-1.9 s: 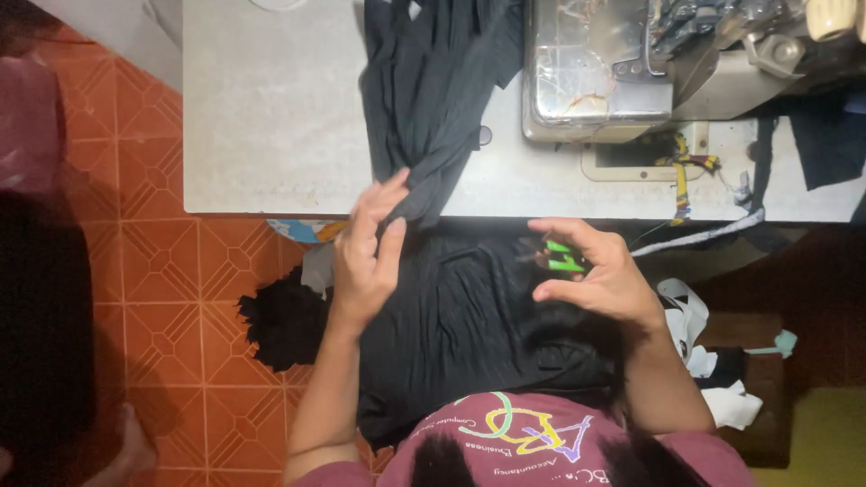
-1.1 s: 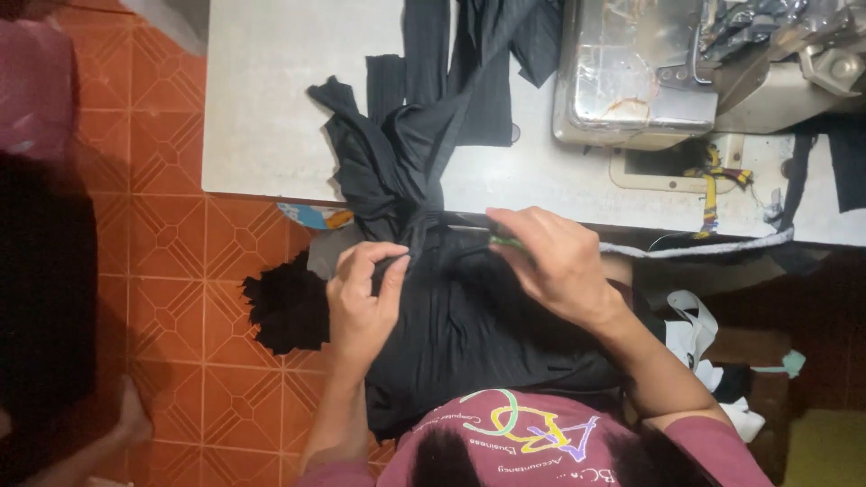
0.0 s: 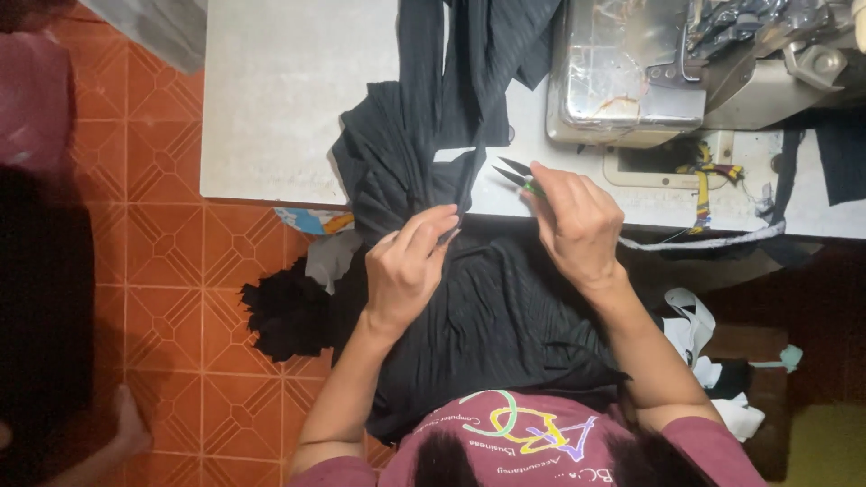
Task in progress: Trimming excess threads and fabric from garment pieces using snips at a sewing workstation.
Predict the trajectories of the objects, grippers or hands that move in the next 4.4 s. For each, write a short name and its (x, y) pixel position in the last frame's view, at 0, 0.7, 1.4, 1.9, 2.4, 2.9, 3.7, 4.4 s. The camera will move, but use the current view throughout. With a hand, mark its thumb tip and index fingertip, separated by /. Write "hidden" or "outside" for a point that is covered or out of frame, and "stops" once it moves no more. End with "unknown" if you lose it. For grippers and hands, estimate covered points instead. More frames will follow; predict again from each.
green-handled thread snips: (521, 179) (541, 194) (493, 155) (517, 270) (632, 385) (589, 310) (456, 232) (417, 200)
black ribbed garment piece: (399, 169) (396, 175) (437, 242) (446, 274) (443, 338) stops
black ribbed garment piece: (494, 61) (494, 61) (494, 61) (494, 61) (494, 61) (502, 26) (310, 178) (308, 177)
left hand: (457, 228)/(460, 221) (438, 232)/(444, 229) (431, 275)/(440, 274) (383, 266)/(411, 264) (361, 461)/(373, 372) (495, 84)/(511, 82) (356, 266)/(364, 255) (342, 257)/(360, 246)
right hand: (525, 188)/(531, 167) (517, 199)/(552, 150) (491, 170)/(501, 145) (495, 272)/(495, 275) (650, 395)/(605, 381) (558, 322)/(562, 321) (456, 242)/(451, 209) (431, 210)/(422, 194)

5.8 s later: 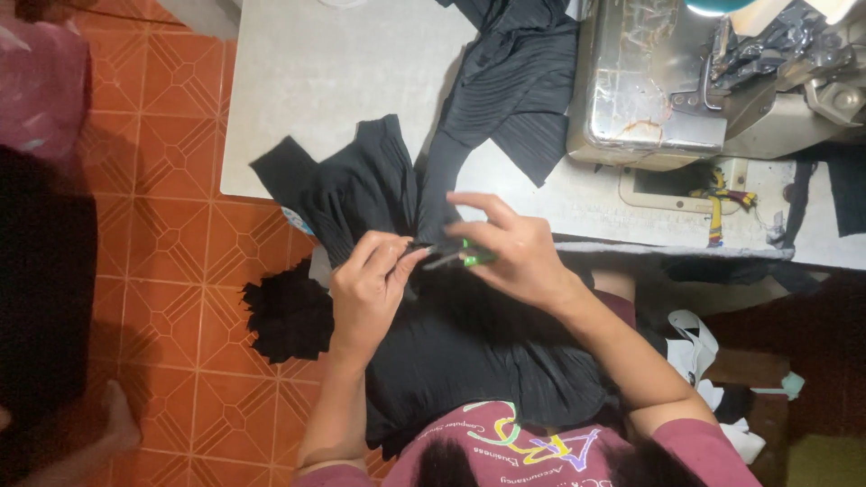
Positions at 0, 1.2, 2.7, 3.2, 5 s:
green-handled thread snips: (460, 256) (623, 296) (495, 247) (700, 313) (865, 237)
black ribbed garment piece: (359, 196) (475, 371) (475, 371) (475, 371) hidden
black ribbed garment piece: (514, 81) (514, 81) (464, 168) (437, 288) (611, 356)
left hand: (428, 249)/(414, 255) (451, 137)/(425, 96) (438, 270)/(445, 273) (200, 360)/(189, 355) (604, 408)/(569, 374)
right hand: (452, 253)/(451, 229) (597, 324)/(581, 313) (501, 255)/(503, 228) (652, 303)/(655, 312) (584, 334)/(582, 328)

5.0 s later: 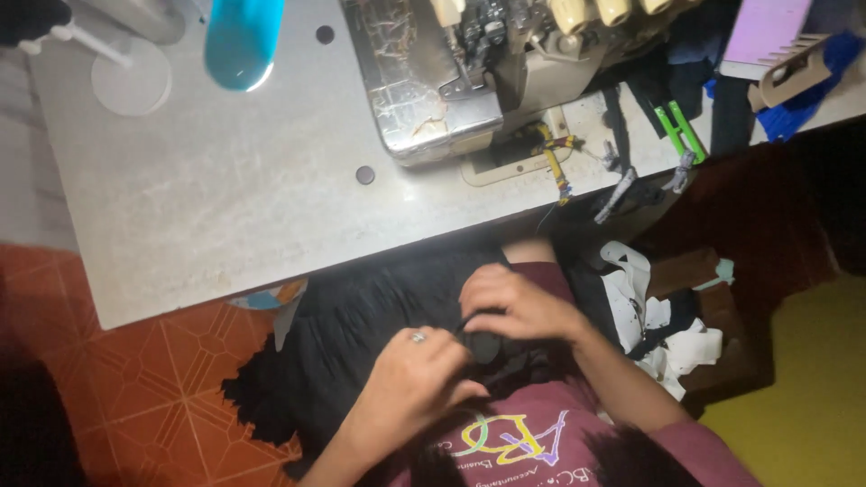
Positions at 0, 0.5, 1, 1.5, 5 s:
black ribbed garment piece: (474, 345) (450, 338) (462, 322) (474, 344) (362, 300)
left hand: (494, 392)/(456, 373) (412, 351)/(419, 346) (375, 336)/(382, 334) (441, 356)/(443, 316) unknown
right hand: (467, 327)/(467, 320) (518, 285)/(520, 289) (754, 299)/(742, 279) (540, 254)/(569, 186) (380, 233)/(378, 235)

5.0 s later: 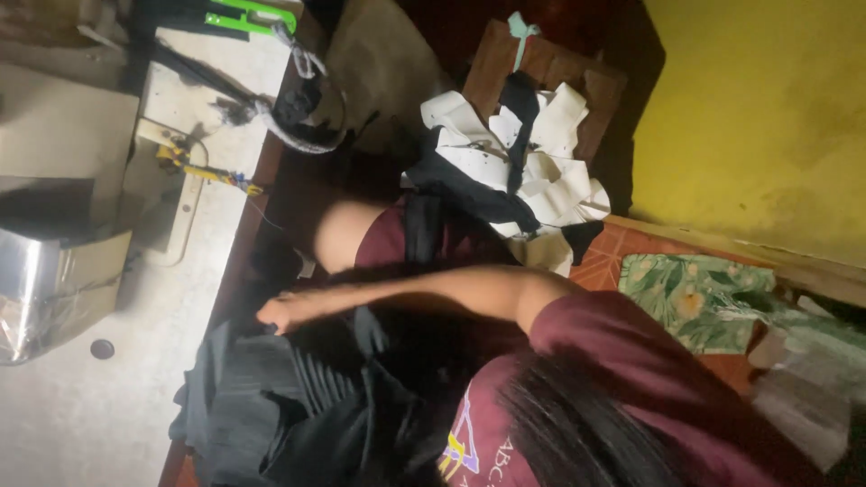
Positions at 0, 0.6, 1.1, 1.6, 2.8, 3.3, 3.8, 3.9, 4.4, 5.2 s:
black ribbed garment piece: (304, 386) (209, 478) outside (237, 476) outside outside outside outside outside (155, 418)
right hand: (262, 324)/(264, 325) (193, 416)/(177, 412) outside (367, 257)/(358, 252) outside outside outside outside (336, 441)/(289, 399) (326, 443)/(340, 429)

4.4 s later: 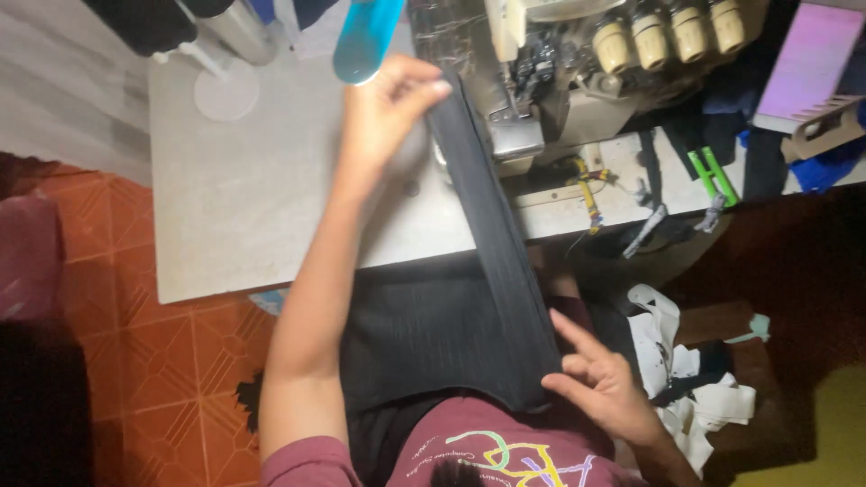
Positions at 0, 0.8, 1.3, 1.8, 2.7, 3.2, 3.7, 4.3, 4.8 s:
black ribbed garment piece: (487, 298) (534, 257) (518, 266) (519, 236) (528, 239) (527, 199) (511, 183) (511, 182) (498, 180)
left hand: (441, 90)/(433, 78) (513, 156)/(528, 113) (517, 141)/(495, 125) (508, 94)/(474, 67) (506, 251)/(503, 258) (495, 188)/(498, 196) (461, 206)/(453, 211) (440, 210)/(452, 215) (436, 196)/(438, 194)
right hand: (545, 381)/(547, 330) (560, 376)/(558, 379) (558, 401)/(577, 392) (543, 330)/(539, 340) (548, 260)/(551, 238) (559, 225)/(575, 221) (558, 223)/(572, 196) (564, 207)/(578, 196) (563, 221)/(569, 191)

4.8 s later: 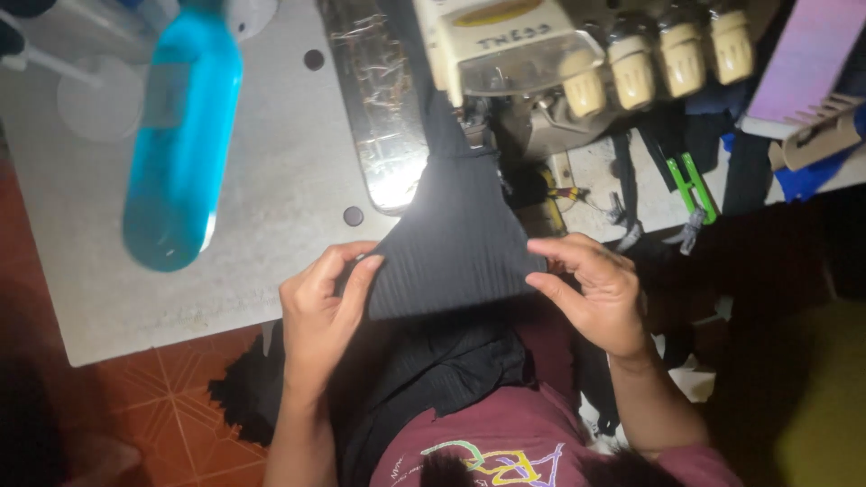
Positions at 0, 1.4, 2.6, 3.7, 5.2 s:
green-handled thread snips: (691, 187) (691, 187) (691, 187) (691, 187) (680, 166)
black ribbed garment piece: (449, 237) (373, 137) (383, 185) (474, 206) (402, 226)
left hand: (374, 258)/(378, 253) (299, 122)/(276, 120) (377, 201)/(383, 215) (457, 277)/(436, 239) (423, 356)/(402, 360)
right hand: (529, 275)/(535, 241) (486, 221)/(471, 219) (437, 236)/(429, 222) (691, 370)/(693, 377) (696, 202)/(712, 190)

